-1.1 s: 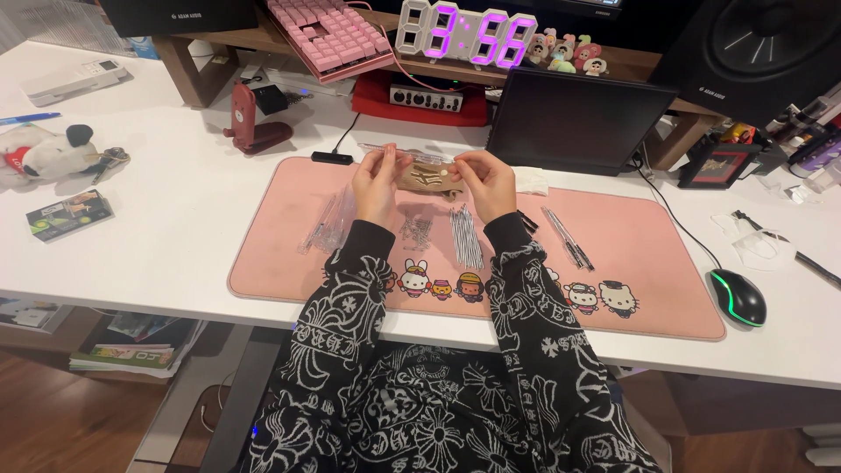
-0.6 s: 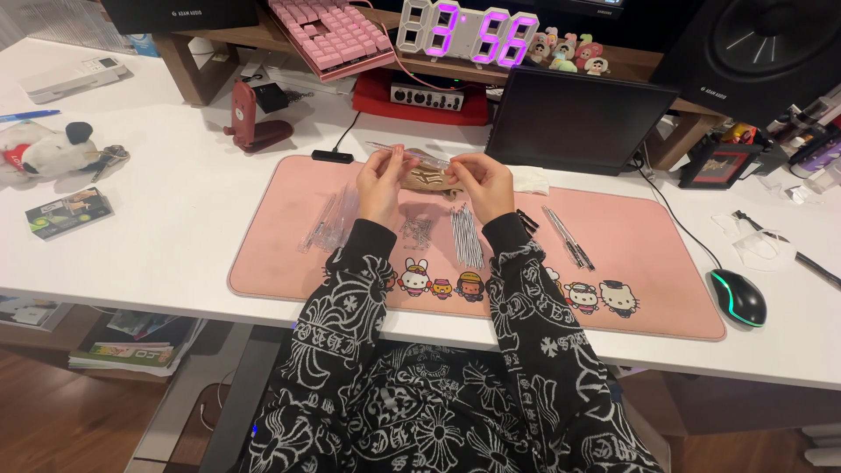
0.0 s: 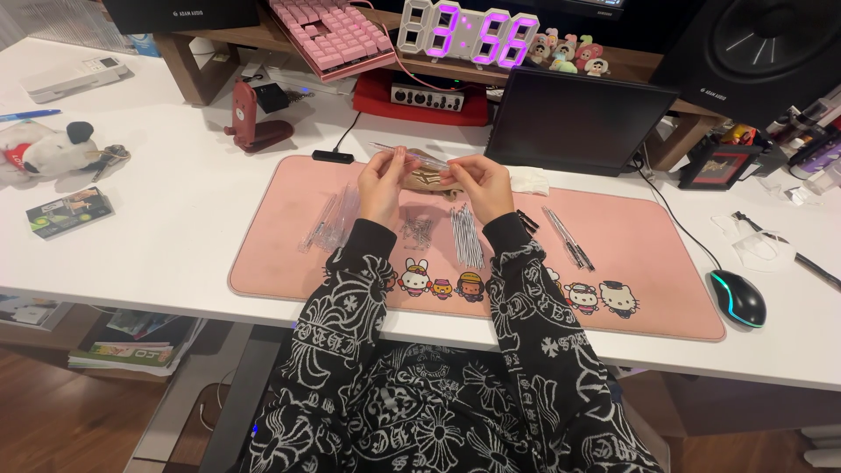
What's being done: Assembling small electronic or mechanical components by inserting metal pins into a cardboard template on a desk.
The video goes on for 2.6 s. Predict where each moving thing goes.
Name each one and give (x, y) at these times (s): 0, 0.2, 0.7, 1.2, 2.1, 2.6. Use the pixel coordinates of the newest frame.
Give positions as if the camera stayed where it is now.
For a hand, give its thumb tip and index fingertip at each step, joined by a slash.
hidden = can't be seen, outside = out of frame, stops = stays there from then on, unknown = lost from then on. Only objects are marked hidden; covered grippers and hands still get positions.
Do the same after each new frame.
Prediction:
left hand: (402, 148)/(403, 151) (400, 148)/(403, 150) (400, 147)/(403, 149) (401, 148)/(405, 149) (408, 153)/(415, 152) (412, 157)/(418, 163)
right hand: (450, 167)/(444, 160) (444, 171)/(439, 163) (440, 174)/(437, 166) (440, 175)/(437, 167) (435, 183)/(434, 175) (444, 168)/(441, 176)

